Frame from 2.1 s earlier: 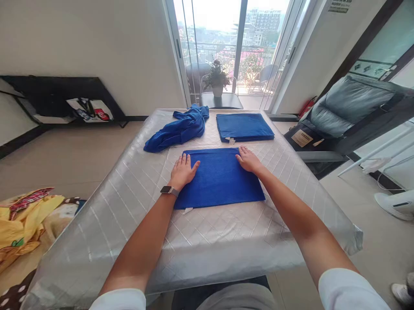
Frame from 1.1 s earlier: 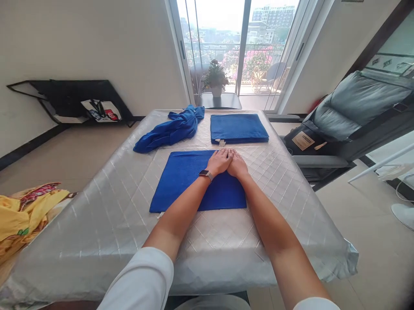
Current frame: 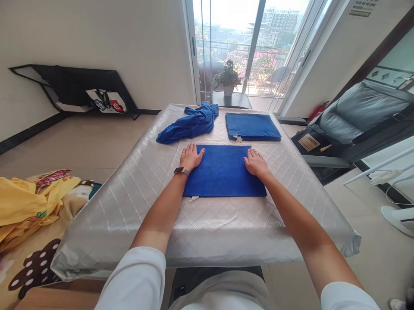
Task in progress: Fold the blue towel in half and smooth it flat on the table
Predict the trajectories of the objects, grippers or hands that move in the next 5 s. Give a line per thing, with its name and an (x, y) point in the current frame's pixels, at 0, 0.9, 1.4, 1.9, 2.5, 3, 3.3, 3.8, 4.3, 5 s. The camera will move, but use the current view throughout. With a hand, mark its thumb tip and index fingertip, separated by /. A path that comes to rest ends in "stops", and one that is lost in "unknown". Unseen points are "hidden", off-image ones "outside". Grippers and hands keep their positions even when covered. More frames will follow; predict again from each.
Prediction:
left hand: (203, 149)/(195, 144) (252, 165)/(250, 161) (218, 161)/(211, 152) (205, 161)/(196, 154) (205, 163)/(195, 154) (220, 166)/(213, 156) (255, 155)/(251, 149) (209, 150)/(200, 145) (207, 150)/(198, 145) (209, 149)/(202, 142)
right hand: (245, 158)/(249, 150) (246, 163)/(248, 155) (244, 162)/(248, 155) (245, 162)/(249, 154) (244, 153)/(247, 146) (245, 153)/(247, 147) (244, 156)/(246, 147) (244, 153)/(247, 147) (247, 153)/(249, 147) (245, 166)/(250, 159)

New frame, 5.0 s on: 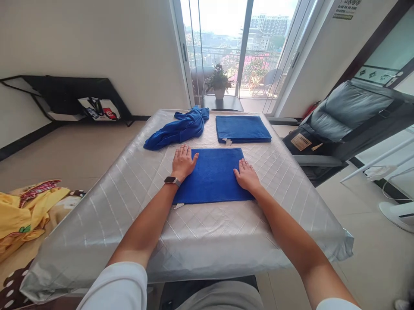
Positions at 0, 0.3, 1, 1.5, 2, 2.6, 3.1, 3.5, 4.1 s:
left hand: (197, 154)/(191, 147) (238, 168)/(235, 158) (188, 181)/(180, 170) (189, 182)/(179, 171) (240, 191)/(234, 176) (198, 199)/(197, 184) (189, 203)/(185, 187) (189, 204)/(191, 190) (223, 203)/(228, 187)
right hand: (235, 169)/(240, 161) (236, 170)/(239, 161) (236, 170)/(240, 161) (239, 189)/(243, 177) (238, 191)/(243, 178) (238, 191)/(241, 179) (239, 192)/(243, 179) (236, 178)/(241, 167) (237, 176)/(241, 167)

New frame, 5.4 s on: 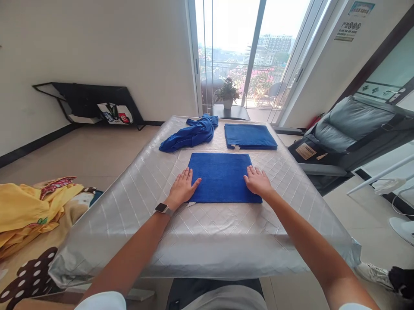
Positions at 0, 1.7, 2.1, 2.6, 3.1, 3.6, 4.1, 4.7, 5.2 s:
right hand: (244, 175)/(247, 167) (242, 169)/(246, 162) (244, 173)/(245, 162) (242, 169)/(247, 162) (242, 167)/(247, 161) (241, 160)/(246, 155) stops

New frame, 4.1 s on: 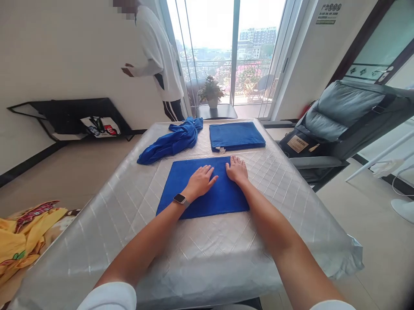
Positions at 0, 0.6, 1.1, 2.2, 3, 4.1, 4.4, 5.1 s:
left hand: (216, 176)/(214, 168) (207, 165)/(200, 159) (188, 166)/(181, 161) (239, 173)/(240, 168) (184, 174)/(176, 167) (193, 173)/(188, 166) (231, 165)/(229, 161) (186, 166)/(178, 161)
right hand: (227, 163)/(232, 156) (228, 163)/(232, 156) (228, 167)/(231, 159) (231, 180)/(232, 168) (229, 176)/(233, 166) (228, 163)/(232, 156) stops

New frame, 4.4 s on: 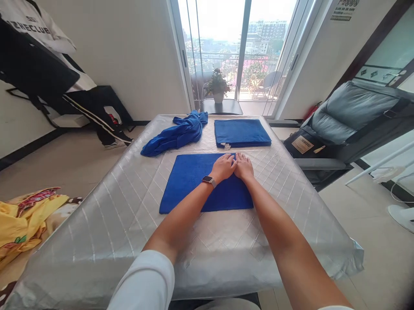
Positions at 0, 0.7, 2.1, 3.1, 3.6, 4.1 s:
left hand: (236, 163)/(233, 158) (189, 161)/(182, 155) (199, 164)/(197, 158) (187, 170)/(178, 163) stops
right hand: (235, 161)/(237, 154) (233, 160)/(237, 153) (232, 170)/(236, 162) (232, 170)/(236, 162) (232, 170)/(237, 161) (233, 177)/(238, 167)

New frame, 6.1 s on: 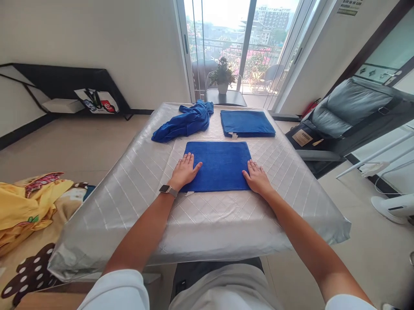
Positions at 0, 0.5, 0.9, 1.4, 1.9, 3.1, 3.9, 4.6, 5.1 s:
left hand: (201, 163)/(193, 155) (224, 173)/(220, 159) (248, 171)/(242, 161) (200, 179)/(189, 167) (203, 182)/(189, 168) (198, 185)/(189, 172) (195, 183)/(186, 170) (251, 166)/(245, 157) (201, 159)/(192, 152)
right hand: (244, 171)/(248, 162) (243, 171)/(246, 162) (245, 171)/(247, 162) (245, 171)/(248, 161) (247, 182)/(250, 171) unknown

